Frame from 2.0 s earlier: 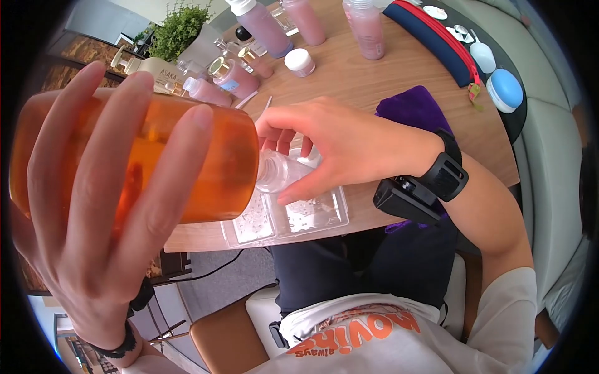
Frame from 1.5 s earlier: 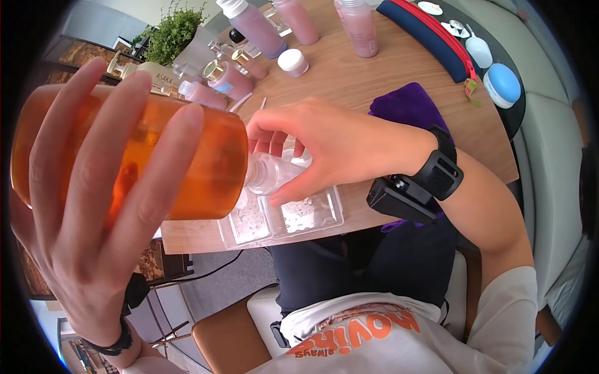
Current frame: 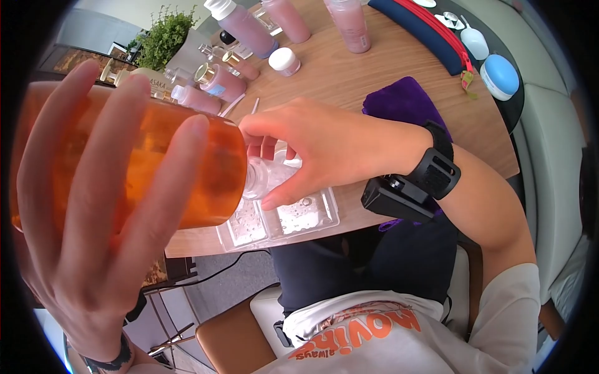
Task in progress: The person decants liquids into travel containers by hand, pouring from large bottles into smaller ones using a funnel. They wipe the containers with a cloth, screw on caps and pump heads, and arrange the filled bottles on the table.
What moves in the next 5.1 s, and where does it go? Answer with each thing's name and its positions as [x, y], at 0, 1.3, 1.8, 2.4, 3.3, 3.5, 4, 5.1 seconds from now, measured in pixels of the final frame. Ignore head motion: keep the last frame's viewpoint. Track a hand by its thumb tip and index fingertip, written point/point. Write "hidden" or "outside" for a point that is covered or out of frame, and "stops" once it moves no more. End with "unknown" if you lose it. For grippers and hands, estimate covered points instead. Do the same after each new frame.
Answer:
large amber bottle: [136, 159] [139, 201] [163, 225] [145, 240] [128, 254] [124, 220] [131, 183] [122, 165]
left hand: [105, 191]/[160, 138] [169, 217]/[117, 190] [165, 233]/[146, 218] [139, 257]/[133, 217] [160, 260]/[106, 219] [146, 216]/[77, 215] [130, 190]/[117, 150] [114, 188]/[166, 148]

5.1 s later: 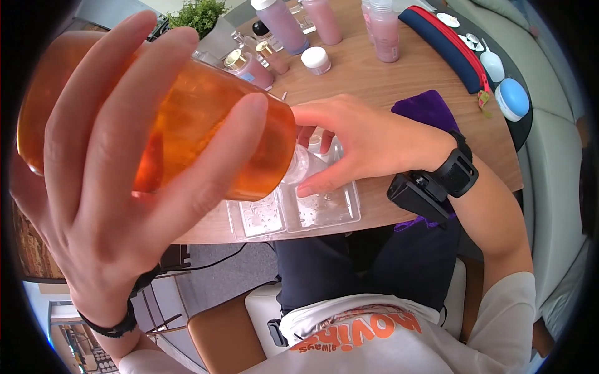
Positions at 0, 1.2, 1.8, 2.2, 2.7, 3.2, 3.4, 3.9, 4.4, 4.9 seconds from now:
large amber bottle: [164, 122] [168, 121] [191, 147] [162, 193] stops
purple cloth: [427, 114] [427, 114] [427, 114] [427, 114] [427, 114] [435, 154] [444, 170] [451, 308] [394, 270] [423, 267]
left hand: [139, 151]/[224, 110] [133, 146]/[227, 108] [163, 175]/[152, 102] [171, 195]/[142, 184] [188, 202]/[149, 191] [331, 300]/[324, 267] [392, 280]/[391, 233] [410, 324]/[428, 316] [370, 299]/[370, 287] [355, 294]/[351, 258]
right hand: [304, 194]/[288, 143] [300, 194]/[284, 143] [303, 194]/[285, 141] [305, 194]/[277, 127] [327, 86]/[310, 32] [420, 219]/[454, 142] [425, 225]/[469, 141] [409, 294]/[431, 235] [427, 266]/[451, 224] [414, 295]/[438, 250]

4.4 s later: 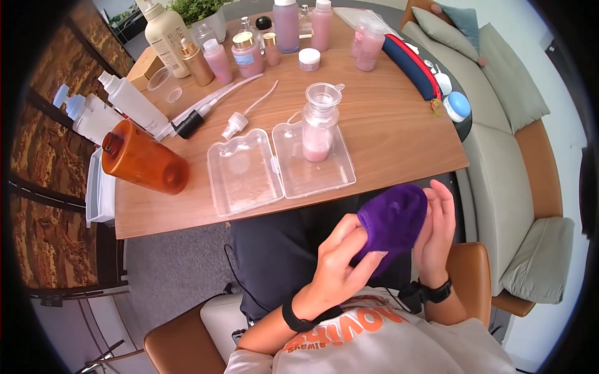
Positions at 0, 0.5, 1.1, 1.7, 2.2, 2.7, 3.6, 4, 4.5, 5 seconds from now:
small clear funnel: [323, 96] [323, 96] [323, 96] [323, 96] [323, 96] [323, 96] [323, 96] [323, 96] [325, 97] [305, 91]
white spray pump head with tube: [235, 124] [235, 124] [235, 124] [235, 124] [235, 123] [220, 115] [222, 127] [226, 126] hidden hidden
purple cloth: [390, 223] [413, 216] [405, 142] [401, 96] stops
left hand: [383, 245]/[385, 227] [370, 241]/[366, 202] [254, 232]/[226, 192] [240, 148]/[234, 118] [242, 127]/[231, 115] [236, 116]/[223, 104] [237, 128]/[224, 111] [236, 124]/[225, 103] [322, 118]/[318, 76] [309, 119]/[297, 77]
right hand: [422, 207]/[427, 180] [420, 230]/[422, 200] [415, 133]/[409, 116] [331, 155]/[308, 81] [338, 151]/[295, 106] [337, 135]/[310, 100] [335, 118]/[313, 90] [330, 124]/[309, 93] [335, 141]/[303, 105] [335, 141]/[304, 105]

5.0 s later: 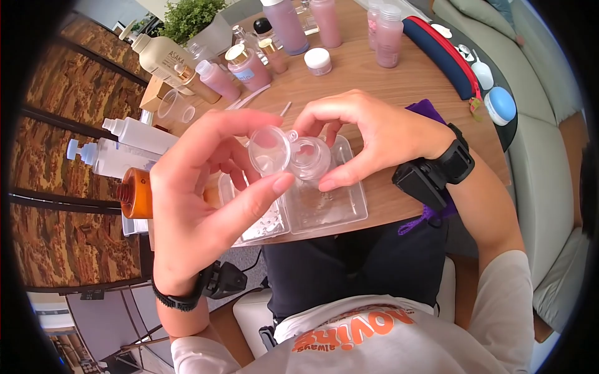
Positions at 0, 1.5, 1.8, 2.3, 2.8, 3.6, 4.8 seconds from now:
small clear funnel: [270, 151] [255, 206] stops
white spray pump head with tube: hidden [229, 162] [168, 166] [150, 196] [294, 142] [299, 149] [303, 151]
left hand: [281, 183]/[265, 125] [237, 162]/[229, 149] [178, 159]/[173, 142] [171, 207]/[151, 165] [314, 165]/[292, 128] [324, 174]/[301, 131] [328, 177]/[315, 129]

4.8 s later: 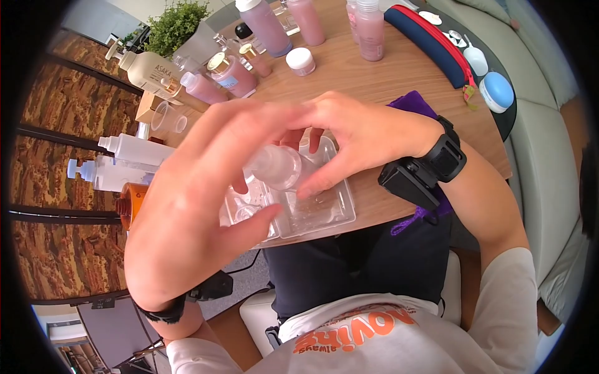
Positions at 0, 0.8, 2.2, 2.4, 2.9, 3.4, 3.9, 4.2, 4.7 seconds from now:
clear travel spray bottle: [290, 170] [300, 172] [268, 136] [270, 157] [448, 126] [454, 126] [456, 96] [323, 36] [311, 37]
white spray pump head with tube: [267, 163] [271, 157] [211, 76] [216, 109] [497, 53] [474, 82] [498, 32] outside outside
left hand: [298, 186]/[279, 138] [286, 167]/[254, 157] [223, 113]/[211, 140] [245, 142]/[238, 143] [215, 247]/[192, 252] [187, 228]/[199, 246] [205, 213]/[201, 231] [203, 217]/[201, 234] [197, 217]/[203, 236]
right hand: [305, 196]/[273, 147] [304, 200]/[266, 157] [243, 181]/[224, 145] [240, 212]/[221, 171] [412, 136]/[421, 106] [428, 130]/[443, 102] [434, 80]/[440, 61] [289, 47]/[298, 18] [285, 42]/[294, 13]

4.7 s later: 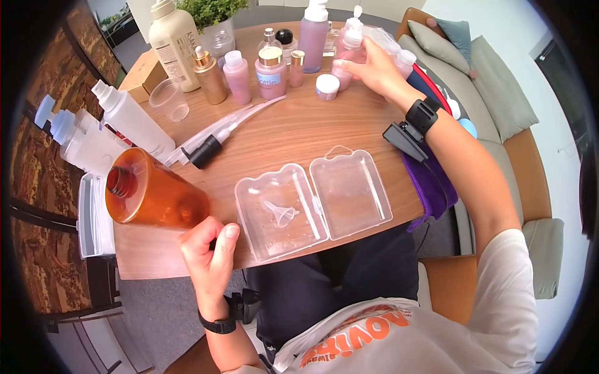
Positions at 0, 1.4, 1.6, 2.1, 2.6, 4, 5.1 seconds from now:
clear travel spray bottle: [345, 65] [322, 61] stops
white spray pump head with tube: [354, 34] [327, 30] stops
pink bottle with frosted cap: [402, 67] [389, 72] [379, 66] [383, 64] [383, 58] stops
right hand: [336, 63]/[345, 42] [380, 62]/[381, 55] [370, 57]/[371, 51] [371, 57]/[375, 51] [376, 61]/[375, 54] [365, 98]/[366, 85] [392, 213]/[394, 176]

